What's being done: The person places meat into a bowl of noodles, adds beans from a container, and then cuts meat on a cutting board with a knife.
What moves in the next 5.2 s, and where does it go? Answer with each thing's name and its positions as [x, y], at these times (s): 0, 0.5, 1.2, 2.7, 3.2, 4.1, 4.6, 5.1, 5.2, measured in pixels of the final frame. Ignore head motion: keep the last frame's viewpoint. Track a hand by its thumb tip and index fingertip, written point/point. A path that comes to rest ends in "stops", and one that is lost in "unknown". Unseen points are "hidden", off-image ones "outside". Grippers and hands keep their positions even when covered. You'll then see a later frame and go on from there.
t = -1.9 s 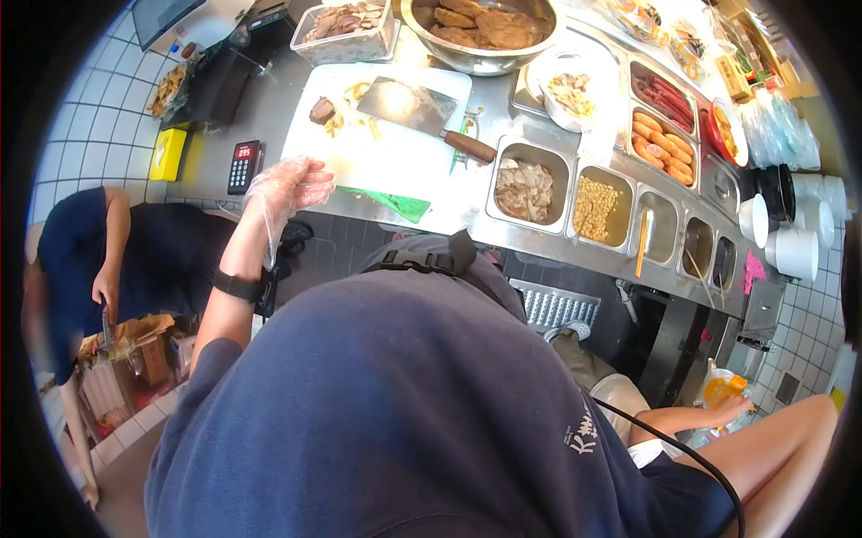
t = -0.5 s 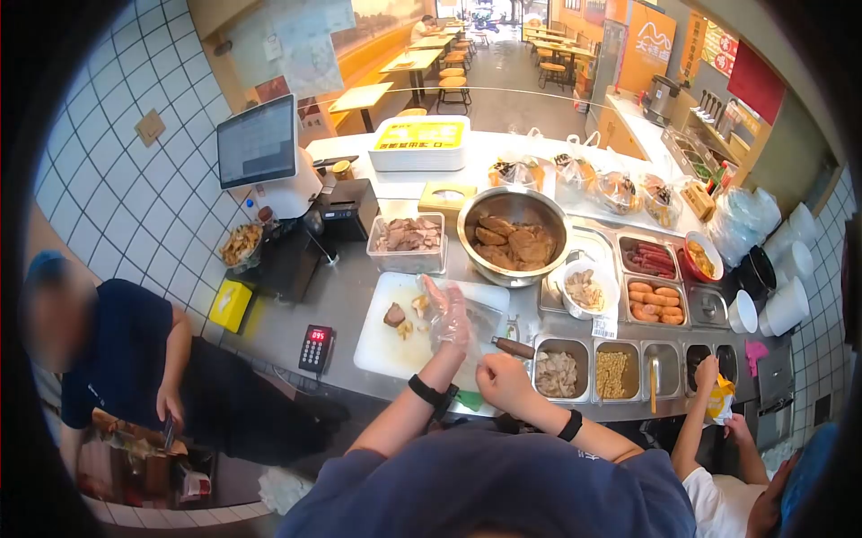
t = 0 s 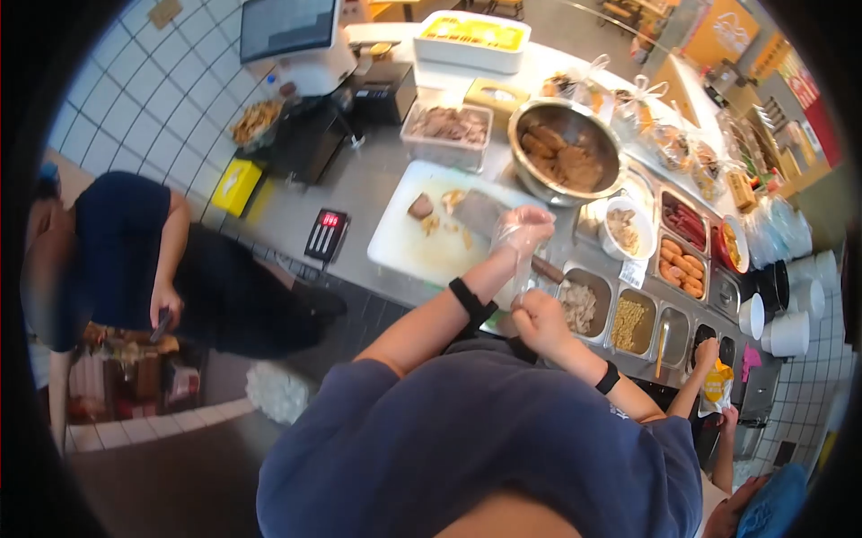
cleaver with wooden handle: [488, 219] [500, 226] [509, 272] [515, 249] [514, 238] [529, 267] [536, 268] [534, 282] [533, 283]
small yellowish meat scrap: hidden [479, 245] [479, 245] [479, 245] [479, 245] [493, 255] [502, 261] hidden hidden
left hand: [548, 225]/[542, 216] [425, 207]/[424, 199] [432, 250]/[430, 224] [468, 258]/[470, 250] [430, 221]/[436, 212] [494, 253]/[499, 245] [518, 255]/[520, 252] [634, 221]/[631, 218] [620, 222]/[617, 220]
right hand: [515, 311]/[514, 311] [532, 273]/[544, 260] [527, 325]/[520, 333] [524, 302]/[530, 301] [512, 287]/[518, 291] [518, 310]/[519, 316] [531, 314]/[528, 318] [539, 314]/[536, 320] [540, 314]/[537, 320]

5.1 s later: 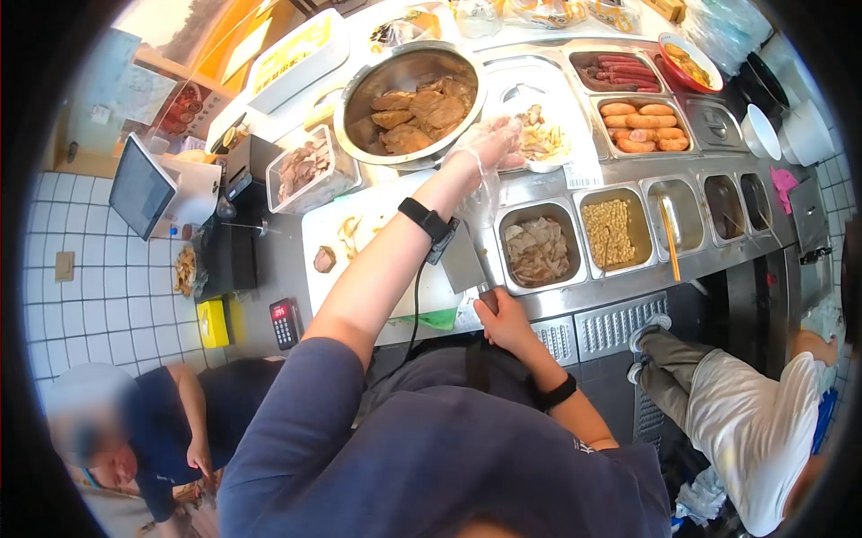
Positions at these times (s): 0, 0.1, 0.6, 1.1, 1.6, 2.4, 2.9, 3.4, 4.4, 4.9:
cleaver with wooden handle: [465, 261] [464, 263] [445, 251] [439, 257] [437, 254] [421, 254] [401, 261] [366, 270] [368, 250] [367, 242]
chunk of brown cooked meat: [325, 258] [325, 258] [325, 258] [325, 258] [325, 258] [358, 267] [381, 271] [382, 265] stops
left hand: [516, 129]/[518, 124] [502, 141]/[504, 138] [345, 265]/[339, 252] [360, 237]/[360, 231] [351, 233]/[352, 230] [362, 275]/[350, 264] [372, 281]/[365, 276] [374, 277]/[365, 273] stops
right hand: [476, 302]/[482, 305] [477, 302]/[483, 305] [470, 303]/[479, 304] [461, 308]/[473, 311] [453, 312]/[467, 317] [433, 297]/[447, 306] [417, 304]/[433, 308] [386, 313]/[406, 313] [388, 282]/[407, 287] [389, 274]/[407, 279]

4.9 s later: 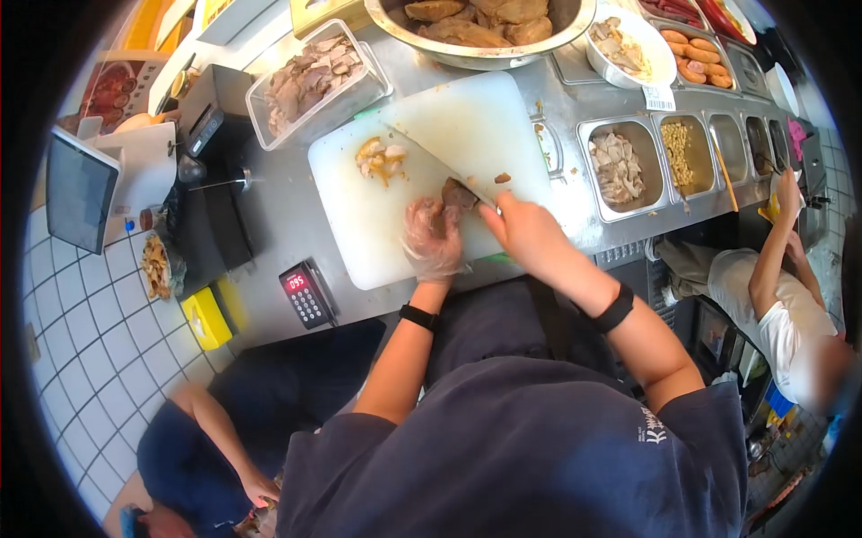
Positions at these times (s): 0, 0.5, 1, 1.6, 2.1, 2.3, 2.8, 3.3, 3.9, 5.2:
cleaver with wooden handle: [444, 167] [458, 189] [461, 191] [456, 182] [467, 188] [452, 198] [471, 191] [466, 170] [476, 168] [451, 159]
right hand: [489, 209]/[508, 212] [501, 239]/[522, 241] [507, 244]/[526, 244] [503, 232]/[520, 234] [515, 233]/[535, 239] [498, 248]/[521, 249] [519, 230]/[540, 237] [509, 213]/[525, 222] [515, 216]/[530, 222] [495, 204]/[510, 211]

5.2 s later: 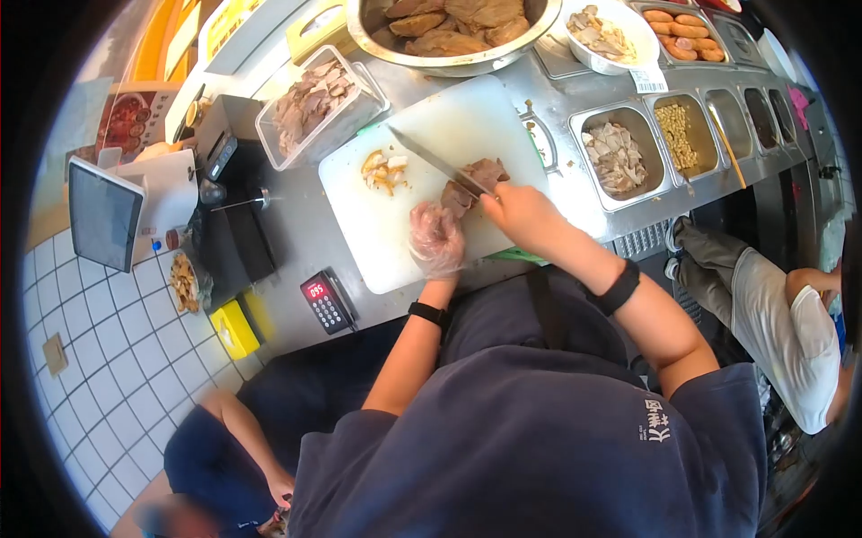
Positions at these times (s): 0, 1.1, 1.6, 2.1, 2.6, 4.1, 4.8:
cleaver with wooden handle: [442, 164] [448, 183] [497, 152] [501, 205] [473, 197] [458, 174] [459, 213]
chunk of brown cooked meat: [457, 199] [453, 203] [455, 201] [441, 216] [466, 212] stops
left hand: [447, 211]/[442, 208] [448, 210]/[443, 207] [452, 213]/[441, 204] [459, 220]/[435, 207] [457, 217]/[446, 217] [453, 220]/[440, 222] [461, 215]/[460, 209]
right hand: [487, 202]/[504, 208] [490, 226]/[509, 231] [538, 192]/[545, 209] [553, 231]/[570, 248] [526, 233]/[544, 241] [505, 211]/[519, 213] [510, 254]/[531, 254]

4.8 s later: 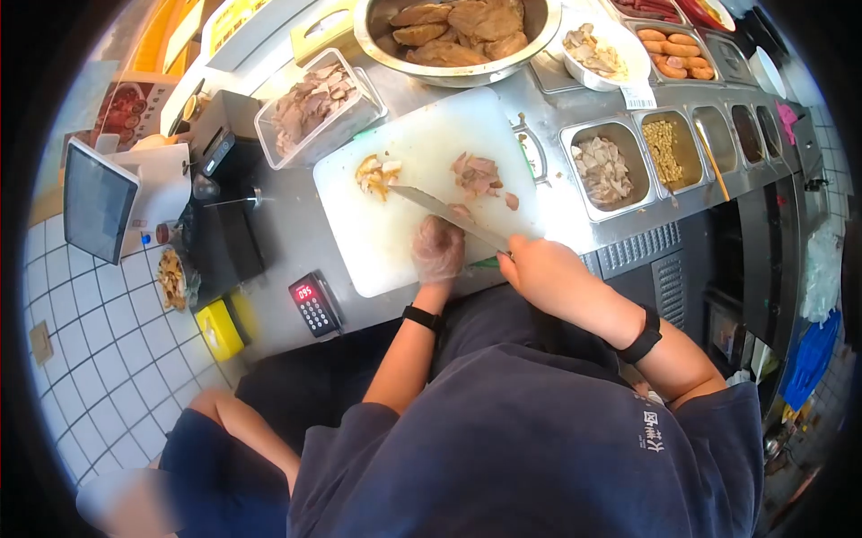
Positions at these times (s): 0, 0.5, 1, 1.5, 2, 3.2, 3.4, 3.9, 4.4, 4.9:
cleaver with wooden handle: [453, 218] [455, 189] [449, 172] [430, 191] [450, 164] [521, 175] [504, 188] [487, 202] [462, 207] [436, 204]
chunk of brown cooked meat: [455, 218] [456, 216] [456, 216] [451, 217] [455, 210] [456, 213] [456, 213] [429, 210] [448, 211] [443, 217]
left hand: [453, 221]/[452, 215] [454, 226]/[447, 235] [455, 229]/[447, 236] [455, 226]/[447, 234] [455, 225]/[448, 238] [409, 168]/[406, 158] [399, 187]/[396, 180] [451, 219]/[433, 202] [444, 214]/[433, 217] [443, 216]/[433, 220]
right hand: [501, 258]/[521, 259] [502, 224]/[520, 227] [498, 209]/[513, 214] [475, 229]/[492, 232] [494, 208]/[508, 213] [549, 223]/[561, 230] [540, 232]/[552, 239] [526, 243]/[538, 251] [508, 245]/[524, 255] [479, 244]/[498, 248]

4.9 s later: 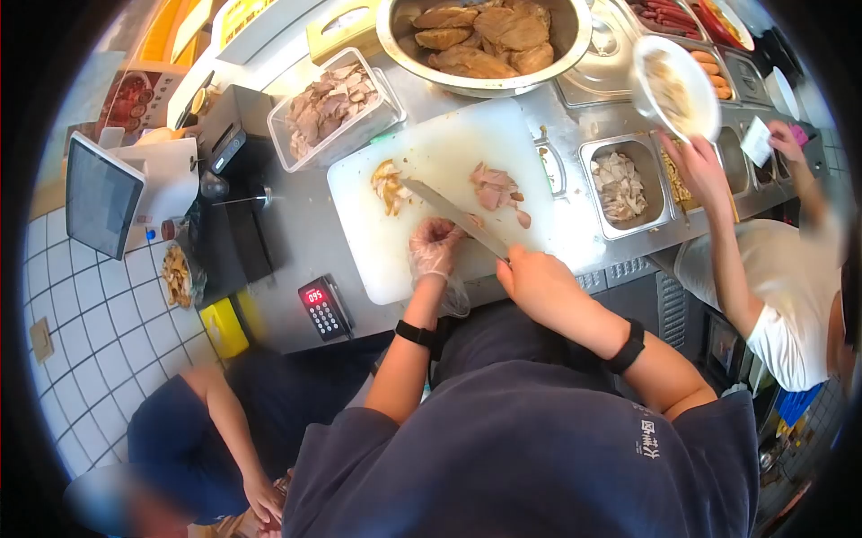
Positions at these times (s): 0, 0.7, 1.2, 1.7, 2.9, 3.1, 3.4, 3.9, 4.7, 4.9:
cleaver with wooden handle: [458, 219] [439, 199] [449, 195] [485, 214] [459, 189] [495, 221] [446, 194] [545, 188] [480, 229] [480, 226]
chunk of brown cooked meat: [461, 229] [455, 232] [459, 230] [460, 227] [461, 226] [462, 226] [454, 231] [479, 224] [460, 230] [467, 226]
left hand: [461, 228]/[451, 231] [458, 231]/[448, 231] [453, 232]/[442, 233] [450, 236]/[442, 232] [452, 236]/[438, 233] [455, 236]/[438, 235] [449, 236]/[436, 234] [487, 233]/[475, 223] [460, 240]/[446, 223] [464, 232]/[450, 218]
right hand: [500, 262]/[517, 266] [486, 239]/[498, 242] [491, 237]/[504, 241] [531, 259]/[544, 270] [506, 231]/[519, 234] [546, 256]/[558, 258] [493, 236]/[506, 240] [573, 237]/[577, 258] [529, 271]/[545, 279] [524, 271]/[541, 278]

